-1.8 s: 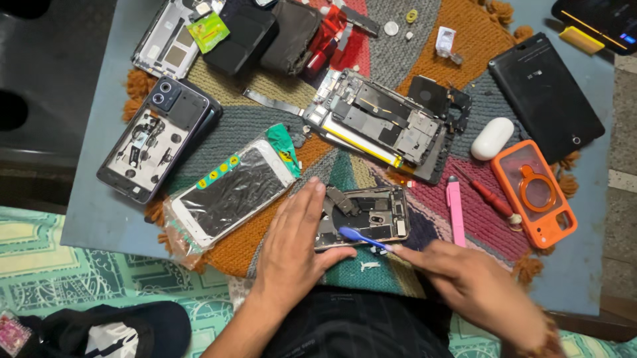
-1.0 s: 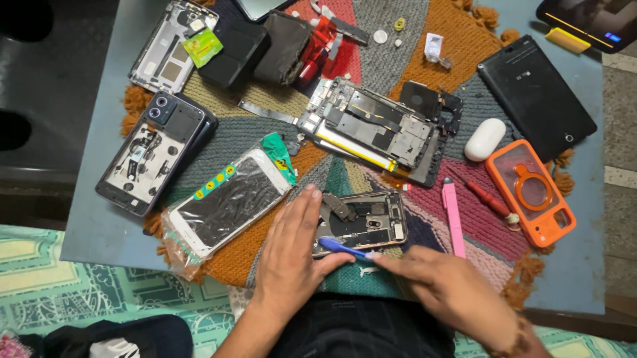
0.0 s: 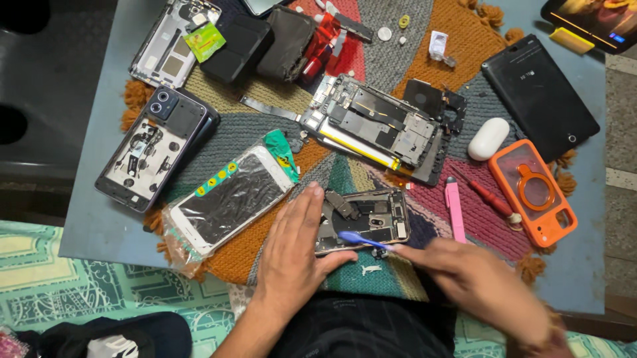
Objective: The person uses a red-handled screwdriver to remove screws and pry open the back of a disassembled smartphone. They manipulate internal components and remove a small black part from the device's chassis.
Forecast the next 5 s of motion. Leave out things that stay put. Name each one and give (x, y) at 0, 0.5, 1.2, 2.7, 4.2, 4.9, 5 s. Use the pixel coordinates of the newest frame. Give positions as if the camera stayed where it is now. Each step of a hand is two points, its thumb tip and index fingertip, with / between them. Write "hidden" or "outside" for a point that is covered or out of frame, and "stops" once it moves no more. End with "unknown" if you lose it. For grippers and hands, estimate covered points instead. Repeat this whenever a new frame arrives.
blue and pink toothbrush: (390, 248) (381, 253) (392, 244) (406, 199) (390, 170) stops
left hand: (354, 259)/(316, 188) (351, 257)/(311, 186) (351, 258)/(310, 187) (356, 258)/(329, 192) (356, 211)/(344, 183) (356, 223)/(349, 196) (368, 243)/(362, 214)
right hand: (435, 278)/(388, 244) (431, 276)/(383, 247) (433, 272)/(393, 243) (413, 234)/(415, 210) (413, 247)/(410, 227) (453, 218)/(455, 199) (452, 207)/(454, 189)

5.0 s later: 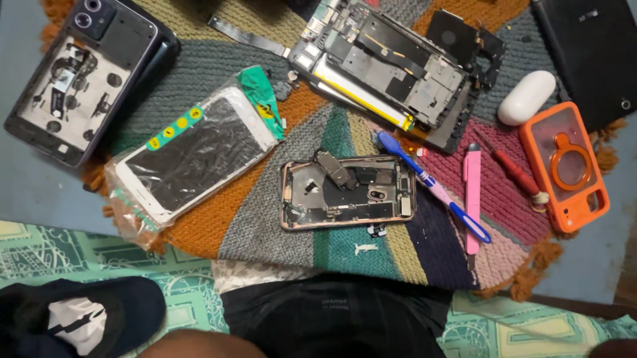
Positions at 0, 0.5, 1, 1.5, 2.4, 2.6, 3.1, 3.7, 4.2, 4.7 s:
blue and pink toothbrush: (434, 186) (434, 186) (434, 186) (417, 185) (435, 169) stops
small black phone component with metal plate: (335, 170) (318, 177) (338, 212) (342, 212) (347, 213) (346, 213) (344, 216) (345, 217) (345, 208) (349, 218)
left hand: (370, 258)/(367, 223) (316, 256)/(304, 210) (325, 245)/(306, 189) (332, 242)/(323, 196) (329, 224)/(339, 213) (325, 226)/(336, 211) (327, 224)/(330, 210) (328, 221)/(329, 209) (324, 224)/(332, 211) (329, 235)/(337, 218)
right hand: (476, 213)/(483, 193) (330, 212)/(336, 184) (355, 231)/(358, 214) (414, 217)/(423, 191) (372, 234)/(379, 210) (364, 228)/(366, 211) (377, 223)/(385, 207) (406, 224)/(406, 205) (364, 210)/(364, 186) (361, 213)/(352, 203)

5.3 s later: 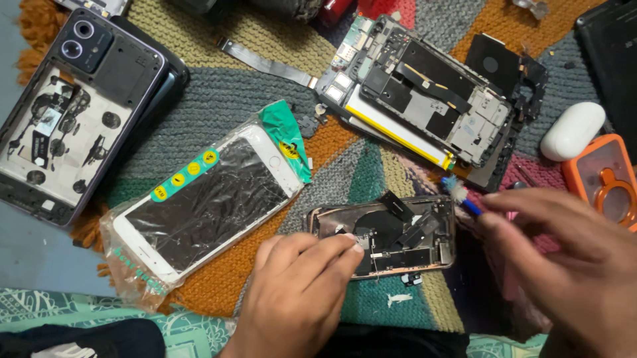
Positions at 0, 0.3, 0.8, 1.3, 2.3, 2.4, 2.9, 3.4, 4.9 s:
red-handled screwdriver: (545, 199) (545, 195) (543, 206) (526, 300) (442, 277) (442, 277) (434, 274) (458, 255) (456, 249)
left hand: (344, 274)/(358, 249) (367, 290)/(355, 262) (359, 285)/(356, 258) (362, 272)/(355, 242) (355, 253)/(355, 225) (355, 253)/(355, 225) (359, 252)/(353, 226) (359, 237)/(351, 225) (364, 240)/(355, 229)
right hand: (491, 226)/(494, 201) (545, 210)/(549, 194) (546, 223)/(559, 198) (533, 330)/(519, 300) (416, 269)/(421, 263) (415, 270)/(421, 263) (414, 270)/(418, 263) (445, 258)/(450, 248) (443, 252)/(446, 239)

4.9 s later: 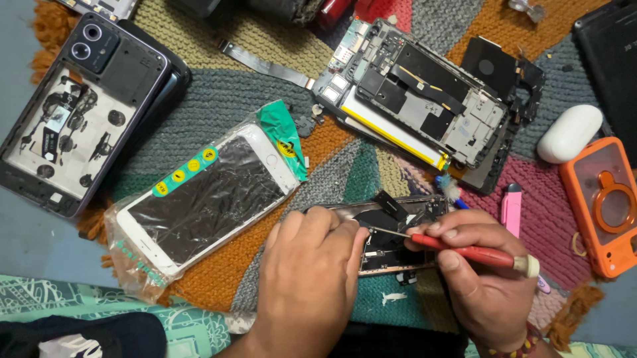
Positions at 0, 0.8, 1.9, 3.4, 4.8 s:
red-handled screwdriver: (458, 250) (474, 263) (392, 256) (418, 240) (418, 279)
small black phone component with metal plate: (364, 245) (355, 244) (346, 244) (349, 266) (347, 266)
left hand: (365, 237)/(357, 226) (326, 238)/(345, 200) (314, 273)/(319, 249) (334, 293)/(335, 269) (331, 281)/(324, 255)
right hand: (445, 253)/(448, 240) (455, 266)/(469, 252) (389, 267)/(374, 225) (386, 260)/(381, 252) (388, 289)/(375, 260)

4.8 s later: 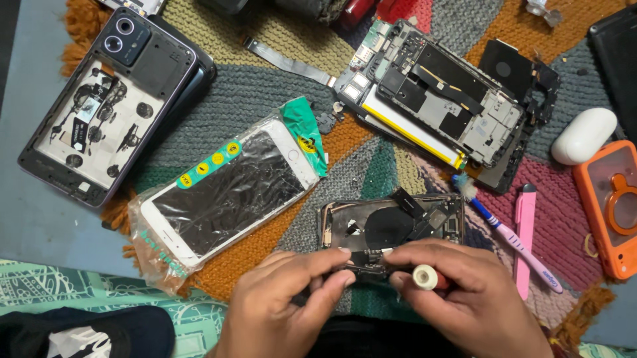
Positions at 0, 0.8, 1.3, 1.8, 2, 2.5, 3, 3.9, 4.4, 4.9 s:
red-handled screwdriver: (434, 280) (483, 264) (489, 277) (396, 308) (384, 303) (382, 304) (386, 301) (500, 297) (480, 264) (446, 239)
small black phone component with metal plate: (366, 265) (359, 269) (354, 256) (350, 262) (348, 262) (346, 259) (352, 257) (363, 259) stops
left hand: (346, 280)/(340, 253) (361, 307)/(375, 282) (361, 283)/(356, 256) (329, 290)/(330, 264) (323, 292)/(324, 271) (316, 287)/(334, 258) (327, 285)/(337, 258) (337, 294)/(349, 269) (340, 289)/(351, 261) (343, 288)/(354, 263)
right hand: (403, 289)/(390, 259) (439, 270)/(433, 248) (459, 280)/(450, 255) (392, 306)/(376, 272) (386, 300)/(366, 267) (384, 302)/(365, 266) (384, 300)/(369, 264) (502, 296)/(468, 272) (490, 270)/(451, 249) (446, 244)/(453, 227)

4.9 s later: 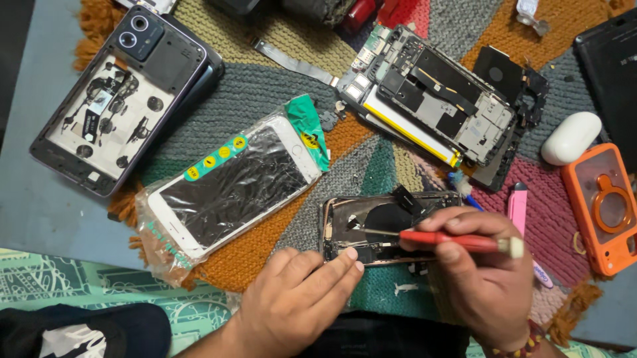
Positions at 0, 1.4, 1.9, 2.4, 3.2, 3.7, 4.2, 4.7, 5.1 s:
red-handled screwdriver: (444, 240) (450, 243) (445, 247) (442, 255) (443, 269) (469, 266) (459, 272) (454, 270) (447, 266)
left hand: (345, 287)/(356, 262) (359, 271)/(351, 238) (358, 269)/(353, 251) (356, 267)/(351, 252) (356, 265)/(351, 251) (369, 286)/(362, 258) (364, 278)/(361, 256) (362, 280)/(361, 255) (356, 276)/(360, 255)
right hand: (445, 244)/(451, 228) (451, 246)/(453, 227) (443, 251)/(446, 232) (436, 259)/(443, 243) (428, 277)/(443, 249) (454, 272)/(481, 244) (443, 284)/(468, 255) (440, 280)/(463, 252) (429, 277)/(452, 252)

